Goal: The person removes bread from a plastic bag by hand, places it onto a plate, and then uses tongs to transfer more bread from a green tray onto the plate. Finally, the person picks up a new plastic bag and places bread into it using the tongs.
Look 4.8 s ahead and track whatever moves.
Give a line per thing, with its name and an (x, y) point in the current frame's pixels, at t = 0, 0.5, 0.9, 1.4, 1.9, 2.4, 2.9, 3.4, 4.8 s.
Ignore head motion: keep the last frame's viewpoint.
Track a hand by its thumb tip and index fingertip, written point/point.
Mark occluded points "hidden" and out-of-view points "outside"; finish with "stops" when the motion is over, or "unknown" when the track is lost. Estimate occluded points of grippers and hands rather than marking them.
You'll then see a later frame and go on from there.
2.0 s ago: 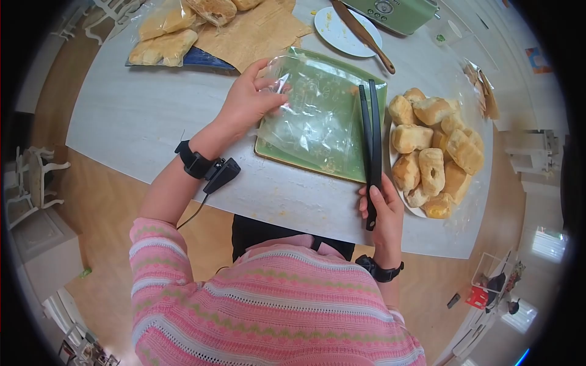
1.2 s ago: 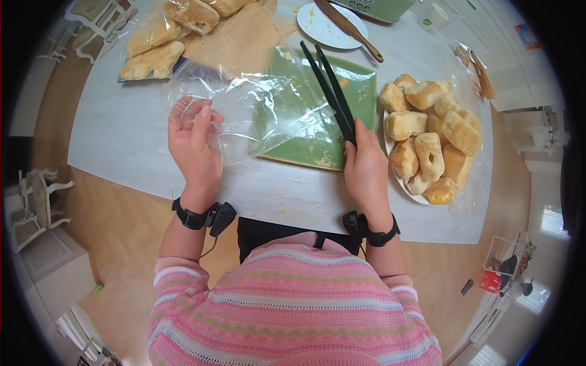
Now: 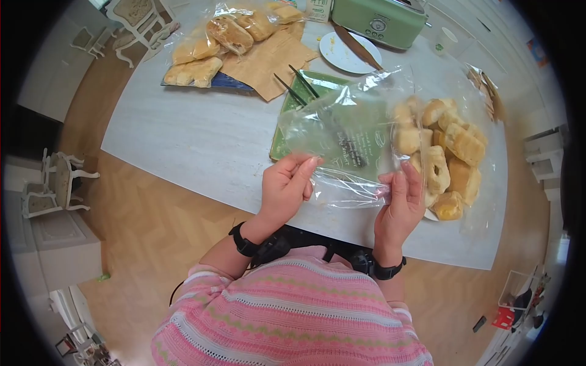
clear plastic zip bag: (353, 139) (368, 147) (358, 164) (381, 213) (497, 212) (487, 203) (483, 206) stops
left hand: (312, 164)/(319, 163) (332, 187)/(336, 175) (282, 176)/(297, 176) (315, 210)/(322, 210) (337, 202)/(343, 209) (352, 190)/(357, 195) (333, 169)/(338, 171) (240, 87)/(230, 72) (205, 20)/(205, 22)
right hand: (400, 176)/(403, 162) (355, 211)/(364, 177) (361, 232)/(360, 213) (411, 240)/(418, 215) (499, 243)/(498, 239) (490, 225)/(505, 225) (473, 214)/(478, 199) (480, 217)/(489, 205) (406, 190)/(411, 173)

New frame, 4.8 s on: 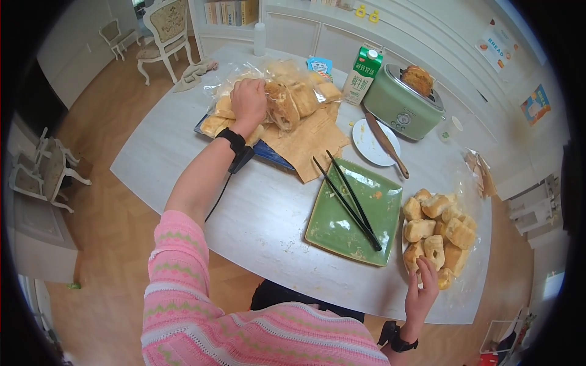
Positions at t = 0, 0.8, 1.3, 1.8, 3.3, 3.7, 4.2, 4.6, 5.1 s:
black tongs: (350, 201) (350, 201) (350, 201) (350, 201) (350, 201) (350, 201) (345, 199) (362, 199) (381, 206)
clear plastic zip bag: (287, 96) (294, 97) (333, 136) (361, 241) (335, 219) (330, 218) (323, 217) (326, 212) (332, 206)
long mottled raisin bread loaf: (281, 105) (285, 99) (322, 145) (342, 244) (330, 208) (315, 203) (312, 199) (316, 194) (326, 189)
short golden raisin bread loaf: (303, 99) (310, 103) (359, 159) (369, 263) (327, 247) (314, 246) (310, 240) (309, 234) (317, 229)
left hand: (264, 83)/(261, 83) (261, 65)/(269, 72) (285, 89)/(301, 100) (353, 190)/(357, 204) (307, 214)/(322, 209) (296, 206)/(308, 198) (294, 197)/(305, 193) (299, 187)/(307, 187) (312, 183)/(319, 183)
right hand: (416, 273)/(421, 261) (410, 274)/(414, 263) (389, 261)/(417, 230) (370, 261)/(387, 234) (358, 257)/(356, 234) (375, 249)/(368, 244) (371, 233)/(383, 217) (384, 236)/(387, 229) (394, 251)/(391, 243)

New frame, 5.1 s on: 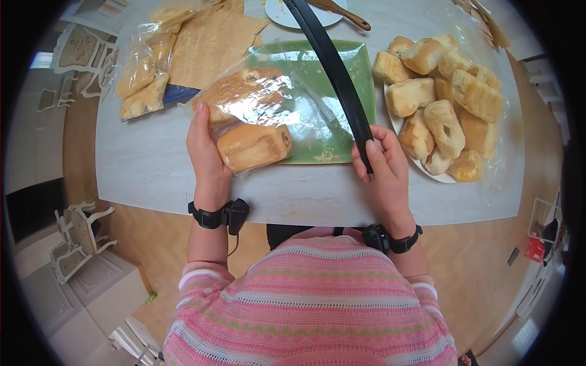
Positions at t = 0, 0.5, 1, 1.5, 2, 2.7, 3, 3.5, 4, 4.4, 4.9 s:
black tongs: (337, 78) (349, 81) (381, 73) (357, 64) (345, 61) (338, 64) (343, 60) (343, 62) (342, 63) (343, 63) (354, 57)
clear plastic zip bag: (264, 108) (269, 91) (281, 19) (280, 11) (278, 15) (271, 14) (258, 16) (217, 15) outside outside outside
long mottled raisin bread loaf: (242, 94) (248, 77) (264, 5) (280, 3) (282, 5) outside (294, 0) stops
short golden raisin bread loaf: (255, 146) (260, 125) (266, 37) (270, 26) (267, 29) (270, 25) (260, 28) (213, 25) outside outside outside
left hand: (199, 105)/(220, 96) (208, 81)/(223, 73) outside/(238, 2) outside/(243, 2) (231, 0)/(246, 8) (264, 19)/(250, 2) (257, 20)/(248, 4) (207, 17)/(207, 2) outside outside outside
right hand: (368, 143)/(360, 130) (381, 153)/(374, 136) (396, 145)/(389, 129) (379, 116)/(371, 106) (367, 105)/(359, 98) (359, 101)/(349, 97) (361, 97)/(351, 93) (361, 98)/(350, 93) (360, 99)/(349, 95) (361, 100)/(350, 95) (367, 101)/(359, 93)

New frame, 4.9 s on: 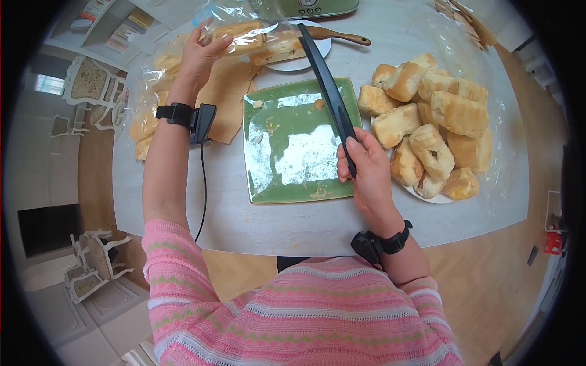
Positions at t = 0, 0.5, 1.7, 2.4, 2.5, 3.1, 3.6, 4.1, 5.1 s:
black tongs: (334, 99) (336, 94) (300, 135) (309, 127) (313, 122) (306, 114) (307, 96) (340, 35) (337, 39)
clear plastic zip bag: (252, 32) (245, 38) (248, 71) (254, 60) (254, 56) (256, 56) (256, 47) (218, 50) (248, 45)
short golden raisin bread loaf: (238, 38) (237, 48) (241, 88) (249, 80) (255, 76) (255, 68) (260, 62) (285, 29) (294, 43)
left hand: (230, 38)/(215, 21) (221, 52)/(207, 29) (210, 94)/(209, 58) (204, 60)/(207, 56) (199, 60)/(202, 56) (224, 60)/(224, 58) (212, 55)/(211, 59) (189, 67)/(192, 70) (230, 54)/(225, 58)
right hand: (350, 139)/(344, 131) (354, 143)/(350, 124) (348, 180)/(343, 156) (345, 159)/(335, 146) (349, 156)/(339, 143) (334, 140)/(326, 131) (344, 119)/(337, 124) (372, 44)/(377, 58) (357, 49)/(359, 61)

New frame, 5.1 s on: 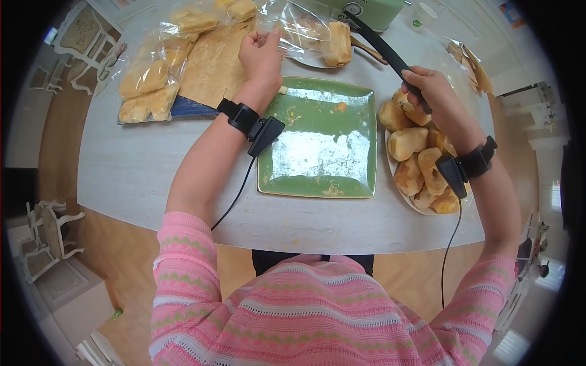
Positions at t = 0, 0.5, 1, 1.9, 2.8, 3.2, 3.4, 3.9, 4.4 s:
black tongs: (392, 59) (411, 84) (411, 92) (406, 84) (406, 95) (406, 101) (374, 138) (330, 151) (344, 164)
clear plastic zip bag: (298, 29) (273, 25) (274, 75) (226, 84) (254, 28) (261, 66) (245, 92) (242, 127) (277, 133)
left hand: (278, 30)/(267, 33) (244, 29)/(238, 35) (220, 59)/(217, 56) (170, 97)/(175, 93) (214, 43)/(222, 43) (201, 72)/(206, 70) (191, 102)/(195, 99) (188, 138)/(193, 139) (215, 143)/(219, 142)
right hand: (406, 73)/(404, 83) (432, 113)/(422, 112) (443, 129)/(438, 120) (437, 116)/(431, 108) (439, 123)/(436, 111) (444, 151)/(441, 137) (418, 186)/(415, 166) (367, 199)/(370, 180) (371, 200)/(388, 178)

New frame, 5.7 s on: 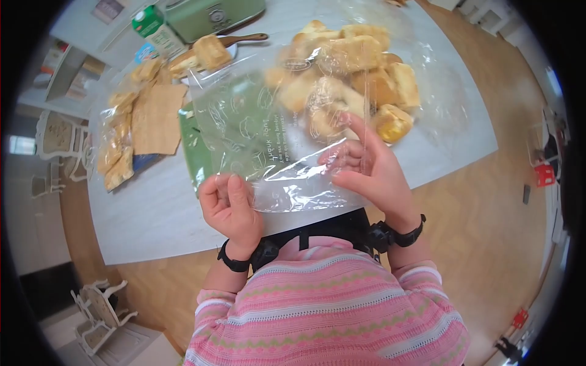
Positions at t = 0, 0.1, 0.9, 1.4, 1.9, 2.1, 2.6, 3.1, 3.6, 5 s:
black tongs: (229, 126) (229, 126) (229, 126) (229, 126) (229, 126) (199, 151) (211, 149) (207, 149) (206, 145) (199, 124)
clear plastic zip bag: (284, 133) (308, 133) (445, 99) (425, 71) (395, 102) stops
left hand: (233, 178)/(229, 177) (254, 177)/(248, 176) (281, 175)/(279, 172) (271, 177)/(267, 171) (252, 185)/(244, 176) (264, 181)/(260, 163) (268, 180)/(271, 161) (255, 205)/(256, 193) (144, 172)/(135, 161) (131, 125)/(118, 119)
right hand: (342, 170)/(340, 118) (358, 166)/(360, 119) (467, 111)/(475, 99) (432, 101)/(431, 83) (369, 46)/(357, 30) (253, 66)/(240, 62) (213, 46)/(218, 39) (238, 163)/(233, 145) (242, 157)/(219, 129) (210, 109)/(202, 123)

